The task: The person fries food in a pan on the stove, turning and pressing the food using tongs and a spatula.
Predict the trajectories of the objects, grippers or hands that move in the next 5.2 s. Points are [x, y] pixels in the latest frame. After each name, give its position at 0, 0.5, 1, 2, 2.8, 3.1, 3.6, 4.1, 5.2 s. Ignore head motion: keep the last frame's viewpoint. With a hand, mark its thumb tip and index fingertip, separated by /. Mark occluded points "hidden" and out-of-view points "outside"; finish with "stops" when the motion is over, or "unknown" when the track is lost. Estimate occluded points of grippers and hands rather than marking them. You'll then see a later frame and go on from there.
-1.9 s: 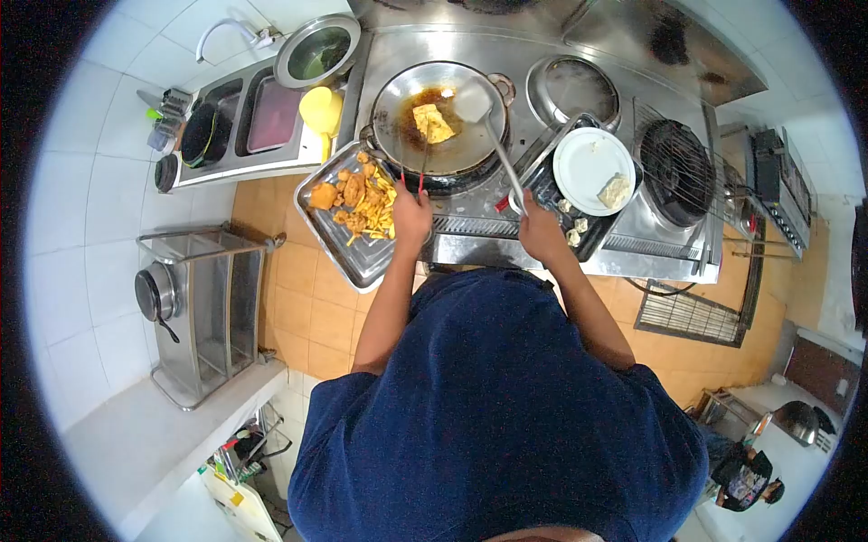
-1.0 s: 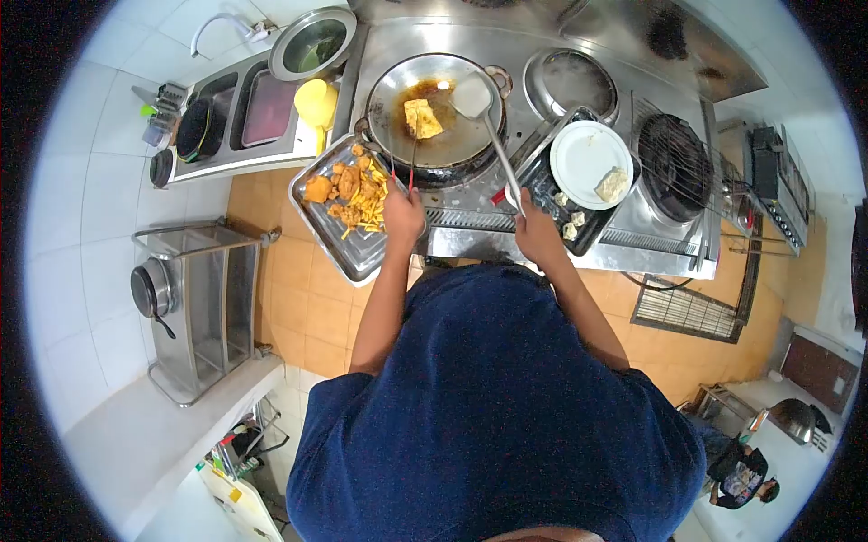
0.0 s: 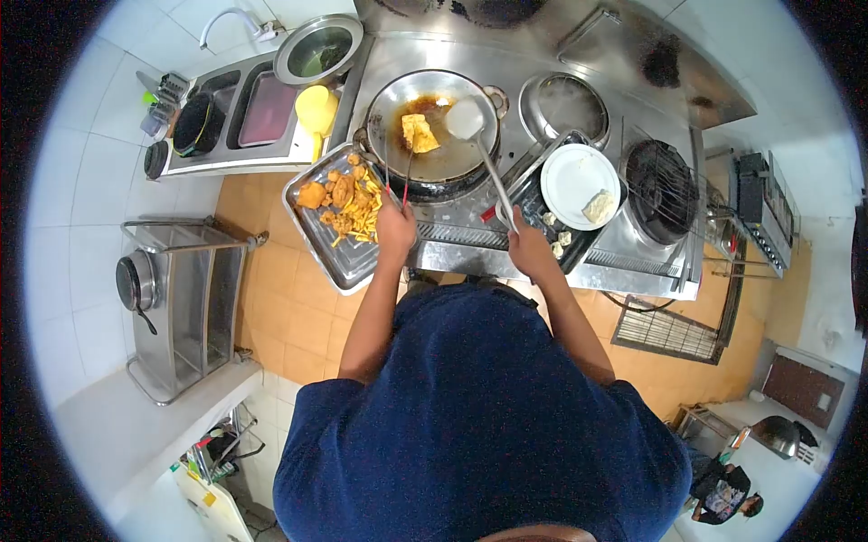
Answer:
left hand: [407, 205]/[386, 192] [406, 206]/[382, 192] [407, 206]/[382, 193] [411, 201]/[385, 186] [408, 199]/[381, 184] [407, 201]/[382, 186] [405, 202]/[380, 187] [405, 203]/[378, 186] [395, 201]/[402, 216]

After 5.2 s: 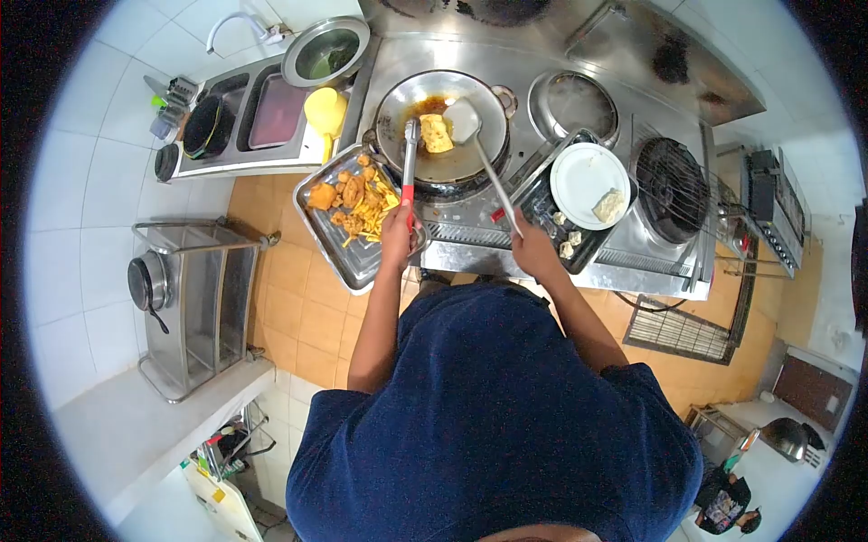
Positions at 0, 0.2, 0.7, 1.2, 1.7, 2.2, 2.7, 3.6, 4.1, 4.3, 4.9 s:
long-handled metal spatula: [488, 168] [496, 163] [501, 161] [493, 163] [487, 154] [518, 151] [521, 154] [512, 160] [508, 162] [518, 159] [500, 154]
right hand: [514, 234]/[517, 205] [518, 232]/[523, 206] [524, 229]/[530, 202] [525, 226]/[527, 199] [529, 218]/[524, 190] [554, 214]/[553, 187] [550, 219]/[551, 192] [554, 212]/[550, 187] [556, 215]/[551, 190] [553, 214]/[550, 190] [541, 222]/[540, 195]

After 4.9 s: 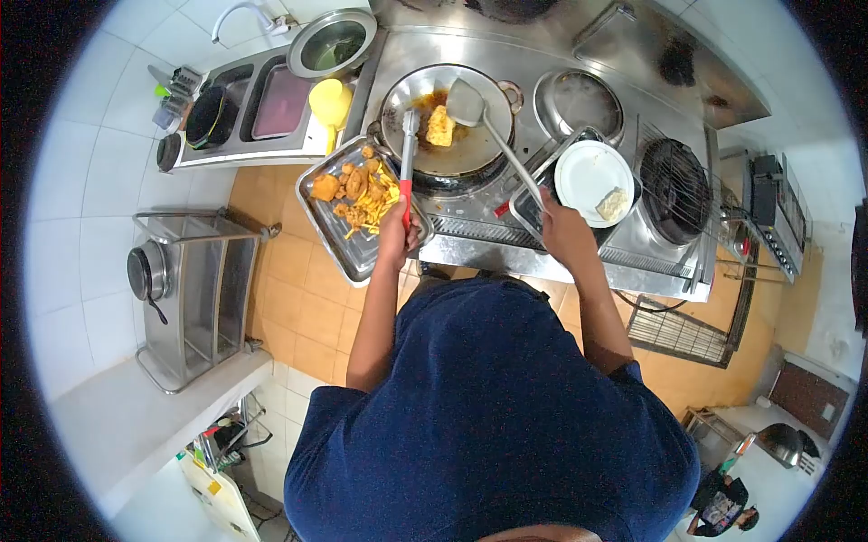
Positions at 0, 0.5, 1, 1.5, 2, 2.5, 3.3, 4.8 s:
long-handled metal spatula: [506, 149] [502, 151] [502, 150] [506, 150] [507, 147] [513, 150] [510, 155] [529, 148]
right hand: [546, 218]/[545, 191] [541, 216]/[539, 190] [535, 210]/[533, 187] [542, 210]/[541, 187] [546, 214]/[546, 190] [539, 214]/[541, 190] [536, 220]/[537, 198] [564, 220]/[566, 192]

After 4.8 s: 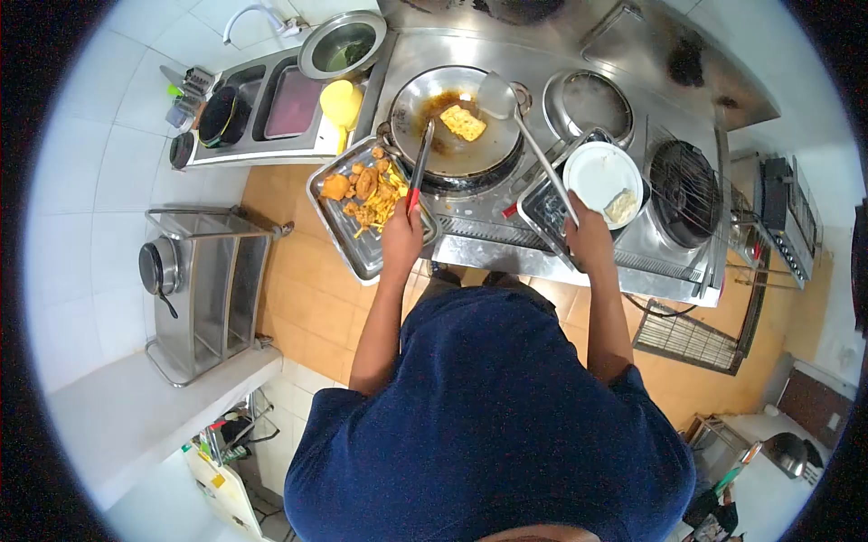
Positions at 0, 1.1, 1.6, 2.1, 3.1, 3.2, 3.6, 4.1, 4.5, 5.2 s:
metal tongs with red handles: [419, 171] [427, 157] [420, 153] [420, 152] [420, 156] [419, 153] [418, 152] [423, 154] [421, 172] [411, 183]
long-handled metal spatula: [536, 149] [541, 136] [524, 129] [520, 143] [526, 142] [525, 140] [536, 133] [531, 115] [495, 102] [502, 132]
square piece of golden battered food: [462, 123] [446, 128] [431, 122] [429, 115] [434, 113] [433, 113] [433, 113] [423, 105] [385, 118] [391, 125]
left hand: [417, 206]/[408, 202] [430, 185]/[415, 189] [421, 173]/[412, 179] [420, 173]/[410, 181] [405, 190]/[398, 181] [404, 185]/[399, 176] [405, 173]/[403, 168] [414, 187]/[407, 178] [424, 202]/[416, 201] [412, 214]/[398, 209]
right hand: [571, 220]/[573, 193] [592, 175]/[582, 153] [596, 135]/[576, 121] [584, 174]/[570, 153] [584, 175]/[574, 155] [586, 173]/[574, 152] [600, 159]/[586, 140] [601, 140]/[586, 124] [573, 115]/[552, 95] [559, 180]/[553, 156]

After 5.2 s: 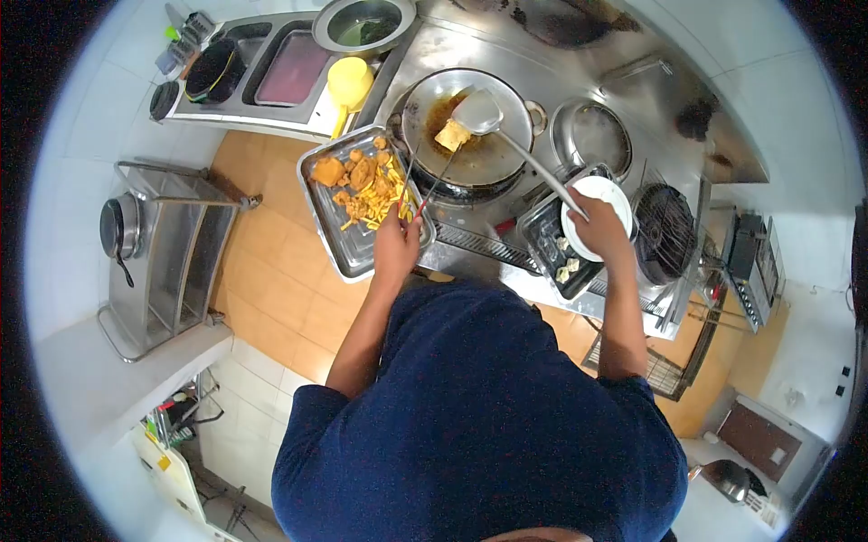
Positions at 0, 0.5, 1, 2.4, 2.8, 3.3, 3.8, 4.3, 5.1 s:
metal tongs with red handles: [422, 187] [445, 175] [442, 176] [422, 143] [449, 133] [482, 130] [492, 142] [444, 129] [419, 153]
long-handled metal spatula: [525, 154] [547, 181] [528, 187] [512, 180] [505, 187] [506, 200] [508, 203] [506, 211] [506, 211]
square piece of golden battered food: [453, 134] [473, 131] stops
left hand: [419, 220]/[402, 211] [433, 202]/[417, 198] [426, 204]/[415, 212] [407, 193]/[420, 195] [450, 210]/[439, 191] [478, 207]/[473, 186] [497, 230]/[478, 185] [482, 232]/[454, 171] [484, 244]/[452, 184]
right hand: [572, 214]/[569, 189] [568, 246]/[575, 227] [522, 239]/[522, 242] [515, 200]/[498, 197] [508, 208]/[496, 212] [496, 225]/[485, 226] [500, 224]/[482, 220] [494, 225]/[484, 219] [492, 241]/[481, 234]

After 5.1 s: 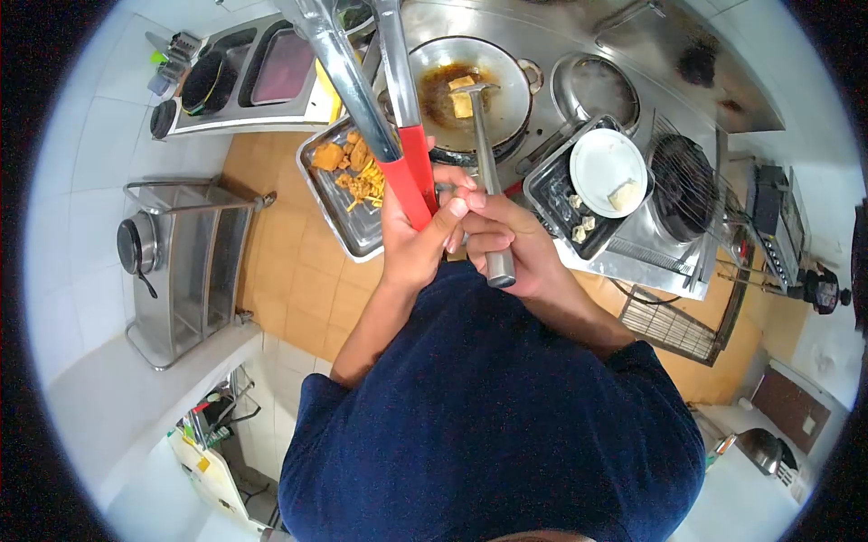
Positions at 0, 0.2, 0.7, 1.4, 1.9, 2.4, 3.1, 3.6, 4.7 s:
metal tongs with red handles: [384, 115] [391, 117] [409, 112] [406, 100] [415, 87] [445, 74] [422, 101] [431, 119] [424, 128]
long-handled metal spatula: [486, 161] [496, 159] [499, 151] [489, 122] [497, 116] [513, 110] [523, 121] [541, 126] [530, 126]
square piece of golden battered food: [462, 98] [462, 98] [462, 98] [462, 98] [462, 98] [462, 98] [462, 98] [466, 88] [446, 93]
left hand: [464, 198]/[427, 142] [472, 199]/[435, 144] [483, 193]/[443, 141] [477, 167]/[435, 123] [480, 159]/[442, 117] [473, 161]/[436, 113] [419, 140]/[403, 132] [425, 158]/[405, 146] [420, 160]/[398, 153]
right hand: [474, 195]/[462, 189] [483, 197]/[478, 191] [481, 189]/[476, 188] [477, 162]/[471, 174] [487, 156]/[492, 153] [507, 161]/[514, 158] [556, 203]/[564, 195] [574, 209]/[584, 192] [569, 206]/[571, 177]

